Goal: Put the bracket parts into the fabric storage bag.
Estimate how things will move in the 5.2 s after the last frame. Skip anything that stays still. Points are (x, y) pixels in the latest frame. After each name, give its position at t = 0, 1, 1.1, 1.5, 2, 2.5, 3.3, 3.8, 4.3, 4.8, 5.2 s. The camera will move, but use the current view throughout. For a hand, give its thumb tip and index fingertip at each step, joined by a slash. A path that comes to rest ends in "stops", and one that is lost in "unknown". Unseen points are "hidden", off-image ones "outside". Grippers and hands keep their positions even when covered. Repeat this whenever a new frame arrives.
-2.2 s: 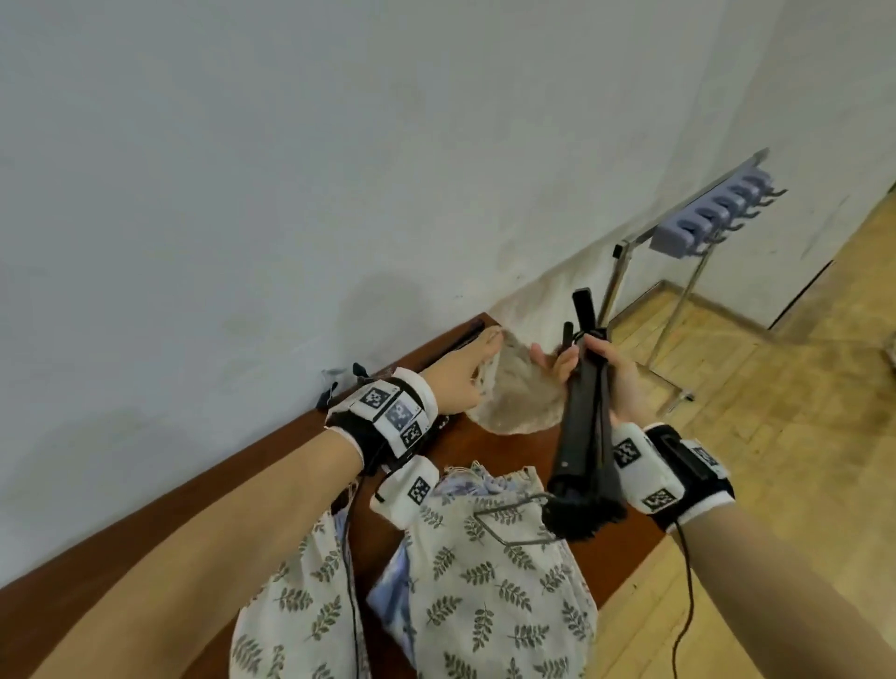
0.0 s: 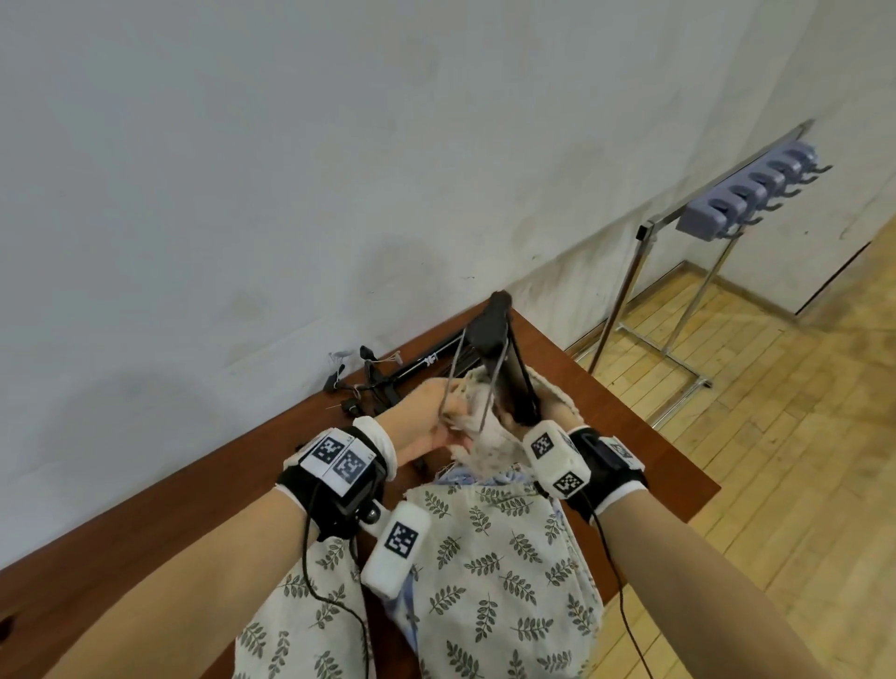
black hand pump: (510, 375) (522, 369) (551, 366) (524, 380) (543, 383) (490, 394) (513, 388) (496, 402) (491, 397) (478, 377) (504, 403)
cream cartoon-print drawstring bag: (493, 441) (479, 455) (475, 439) (482, 423) (515, 443) (517, 461) (502, 472) (511, 464) (512, 457) (512, 457) (509, 467)
left hand: (466, 407)/(483, 416) (444, 423)/(439, 420) (451, 429)/(461, 432) (449, 376)/(455, 361) (449, 390)/(463, 374) (472, 425)/(471, 412) (469, 448)/(486, 402) (516, 402)/(515, 376) (513, 397)/(509, 382) (515, 401)/(507, 399) (497, 428)/(504, 404)
right hand: (519, 384)/(510, 391) (481, 411)/(485, 403) (499, 397)/(498, 395) (511, 402)/(505, 397) (533, 401)/(533, 394) (496, 426)/(488, 390) (518, 381)/(513, 376) (517, 408)/(506, 388) (581, 421)/(584, 428) (571, 357)/(580, 366) (474, 372)/(493, 348)

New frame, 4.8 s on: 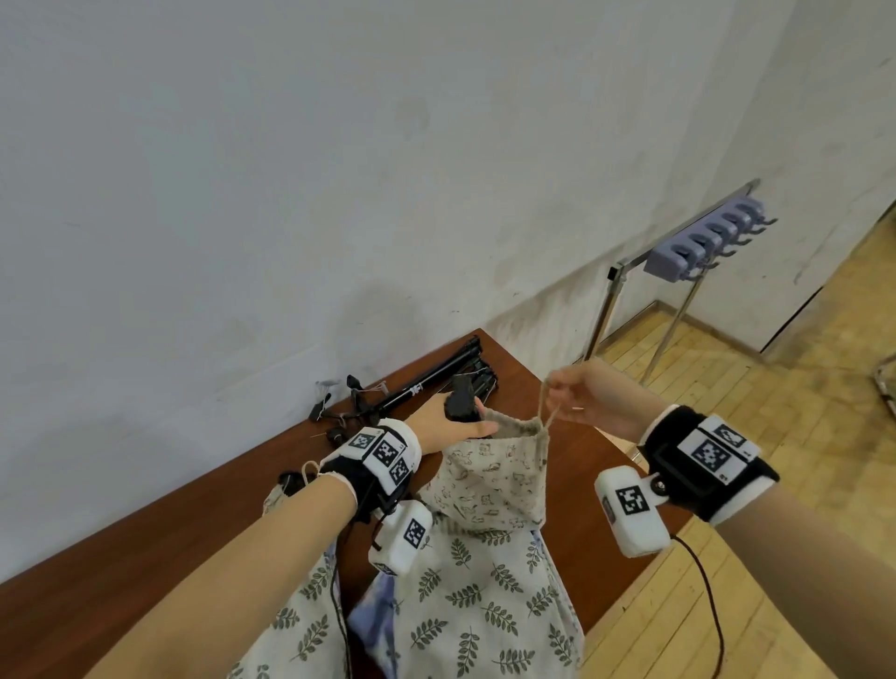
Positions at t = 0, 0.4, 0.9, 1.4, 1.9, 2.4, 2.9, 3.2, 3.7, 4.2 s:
black hand pump: (462, 403) (486, 428) (469, 440) (470, 421) (481, 416) (461, 388) (412, 401) (377, 401) (301, 400) (402, 442)
cream cartoon-print drawstring bag: (493, 479) (490, 490) (478, 492) (482, 481) (491, 476) (466, 458) (393, 516) (314, 550) (301, 587) (377, 616)
left hand: (496, 426)/(489, 424) (479, 452)/(486, 430) (436, 428)/(427, 433) (443, 378)/(448, 381) (451, 357)/(450, 358) (469, 343)/(482, 339) (448, 442)/(438, 414) (412, 441)/(391, 412) (340, 444)/(339, 434) (433, 465)/(408, 467)
right hand: (547, 384)/(555, 392) (458, 397)/(476, 376) (455, 406)/(488, 395) (457, 401)/(476, 397) (470, 394)/(487, 395) (460, 317)/(450, 319) (390, 342)/(369, 320) (360, 320)/(335, 325) (426, 572)/(433, 499) (517, 541)/(498, 487)

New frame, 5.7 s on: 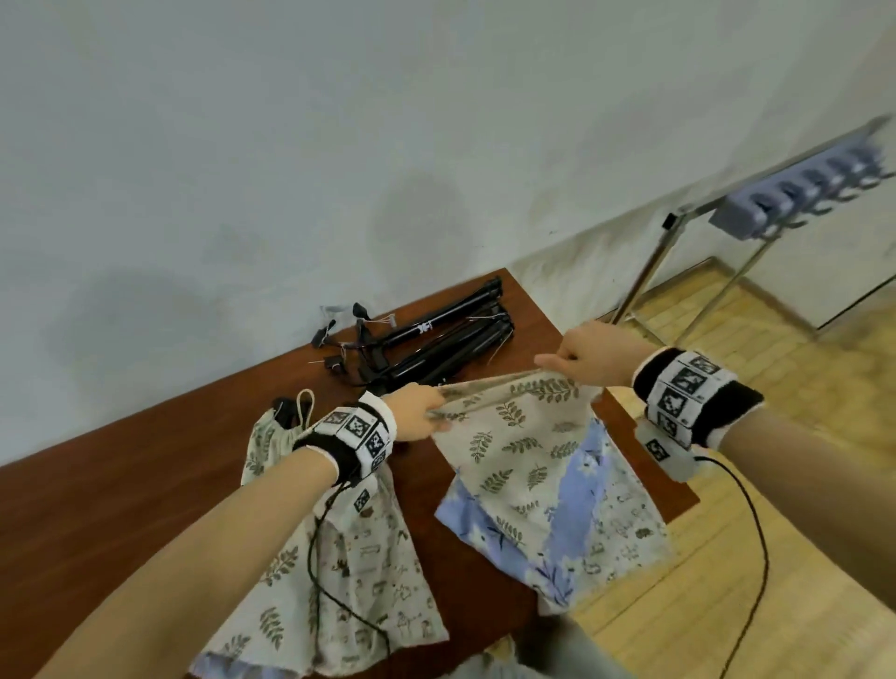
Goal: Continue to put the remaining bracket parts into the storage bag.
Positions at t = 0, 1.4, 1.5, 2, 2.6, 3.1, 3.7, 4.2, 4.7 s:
leaf-print drawstring bag: (514, 448) (478, 442) (483, 438) (484, 462) (476, 463) stops
black hand pump: (455, 360) (471, 378) (471, 370) (467, 268) (488, 202) (521, 209) (525, 212) (590, 231) (564, 264)
black hand pump: (441, 347) (441, 347) (441, 347) (441, 347) (441, 347) (441, 347) (456, 341) (468, 337) (426, 356)
left hand: (455, 427)/(432, 430) (419, 475)/(432, 481) (424, 477)/(433, 485) (417, 462)/(428, 460) (437, 415)/(424, 398) (427, 391)/(431, 395) (442, 408)/(454, 371) (409, 378)/(423, 370) (363, 357)/(368, 356)
right hand: (533, 357)/(584, 371) (454, 383)/(451, 386) (449, 374)/(450, 379) (458, 300)/(450, 285) (472, 258)/(457, 223) (501, 227)/(496, 191) (509, 213)/(508, 180) (572, 238)/(569, 211) (551, 269)/(547, 247)

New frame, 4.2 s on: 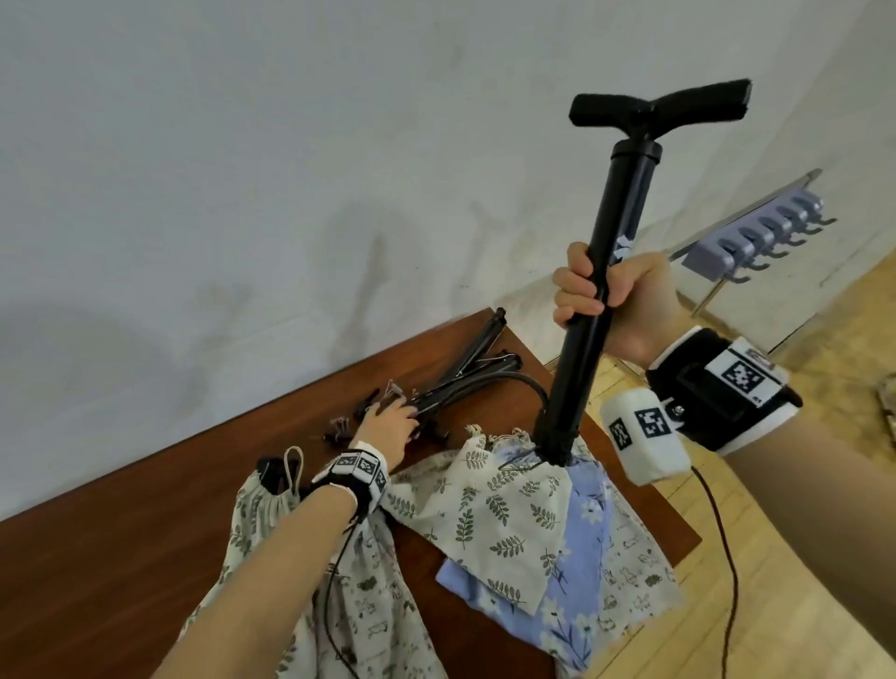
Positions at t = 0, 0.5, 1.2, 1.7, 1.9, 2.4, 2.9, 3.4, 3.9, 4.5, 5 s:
black hand pump: (599, 287) (566, 314) (449, 439) (444, 403) (454, 395) (471, 480) (494, 473) (516, 478) (533, 476) (536, 489) (538, 449)
black hand pump: (465, 384) (424, 407) (466, 414) (416, 418) (429, 412) (457, 414) (451, 411) (444, 410) (463, 396) stops
left hand: (406, 430)/(419, 419) (358, 411)/(361, 408) (370, 442)/(369, 438) (369, 456)/(368, 424) (360, 438)/(369, 409) (339, 429)/(358, 398) (362, 420)/(367, 397) (362, 416)/(351, 405) (408, 449)/(389, 434) (395, 457)/(375, 457) (368, 337)/(368, 351)
right hand: (600, 303)/(592, 275) (565, 325)/(559, 304) (424, 453)/(433, 442) (409, 413)/(428, 397) (421, 400)/(438, 386) (448, 509)/(460, 489) (460, 478)/(475, 459) (476, 497)/(494, 478) (505, 484)/(511, 468) (511, 503)/(519, 492) (507, 456)/(517, 443)

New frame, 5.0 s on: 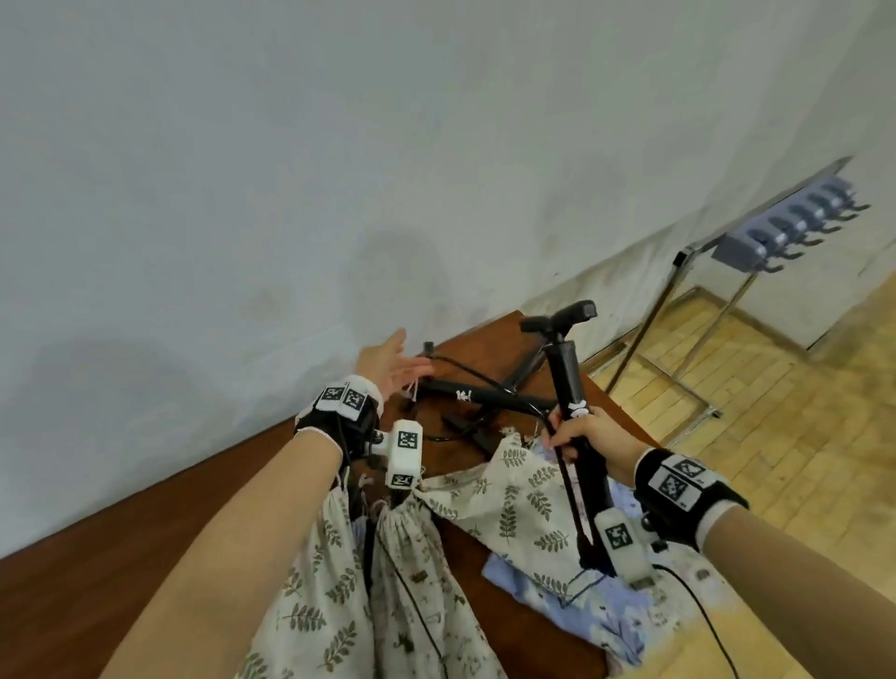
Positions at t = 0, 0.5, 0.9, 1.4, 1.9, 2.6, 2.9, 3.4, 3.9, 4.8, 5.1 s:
black hand pump: (580, 434) (593, 381) (603, 391) (607, 411) (624, 423) (626, 441) (588, 431) (592, 428) (618, 424) (652, 396) (680, 381)
left hand: (409, 334)/(409, 347) (543, 304)/(571, 322) (581, 281)/(587, 271) (590, 263)/(586, 248) (606, 264)/(608, 265) (592, 285)/(588, 285) (581, 283)/(583, 278) (582, 278)/(561, 294) (563, 338)/(583, 283) (571, 327)/(578, 318) (438, 449)/(427, 453)
right hand: (549, 442)/(558, 429) (554, 373)/(553, 363) (577, 382)/(552, 376) (582, 400)/(575, 358) (611, 432)/(593, 383) (620, 453)/(588, 399) (570, 419)/(552, 370) (562, 399)/(559, 372) (601, 407)/(588, 379) (627, 345)/(627, 349) (670, 326)/(668, 332)

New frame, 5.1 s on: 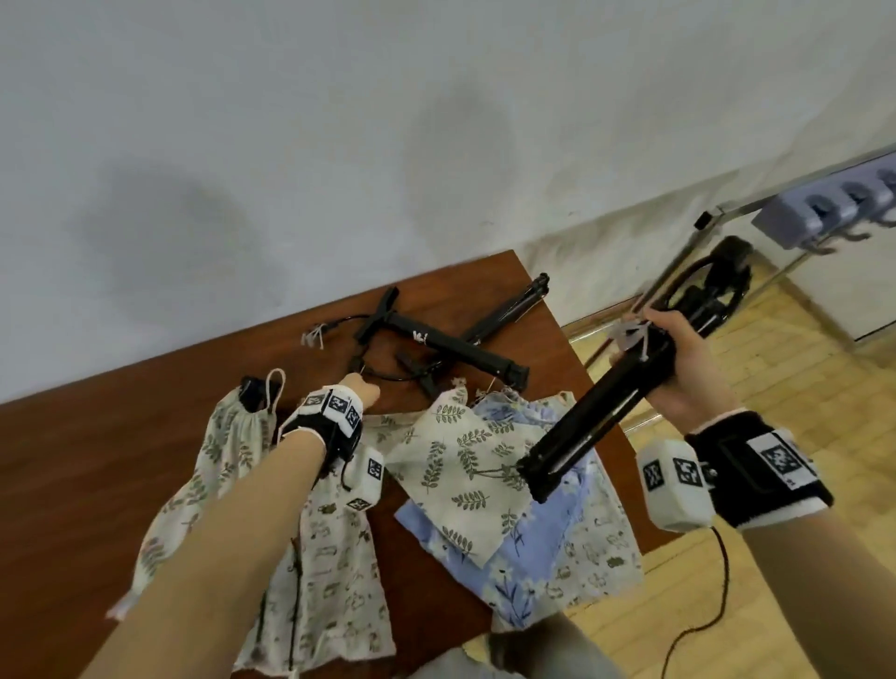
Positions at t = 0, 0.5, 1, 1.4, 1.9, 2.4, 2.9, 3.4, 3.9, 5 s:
leaf-print drawstring bag: (459, 469) (459, 469) (452, 396) (467, 419) (454, 417) (430, 429) (440, 450) (435, 472) (447, 489) (466, 446)
black hand pump: (630, 381) (610, 388) (614, 403) (590, 474) (465, 562) (429, 579) (448, 580) (471, 501) (494, 422) (470, 381)
left hand: (374, 394)/(367, 395) (366, 417)/(361, 412) (437, 289)/(450, 286) (429, 392)/(420, 413) (445, 397)/(448, 402) (434, 403)/(408, 424) (432, 443)/(395, 445) (356, 464)/(359, 455) (402, 432)/(445, 454) (486, 386)/(482, 358)
right hand: (638, 314)/(634, 320) (624, 324)/(624, 330) (647, 334)/(648, 337) (608, 401)/(613, 407) (420, 515)/(426, 529) (382, 530)/(383, 540) (435, 465)/(425, 476) unknown

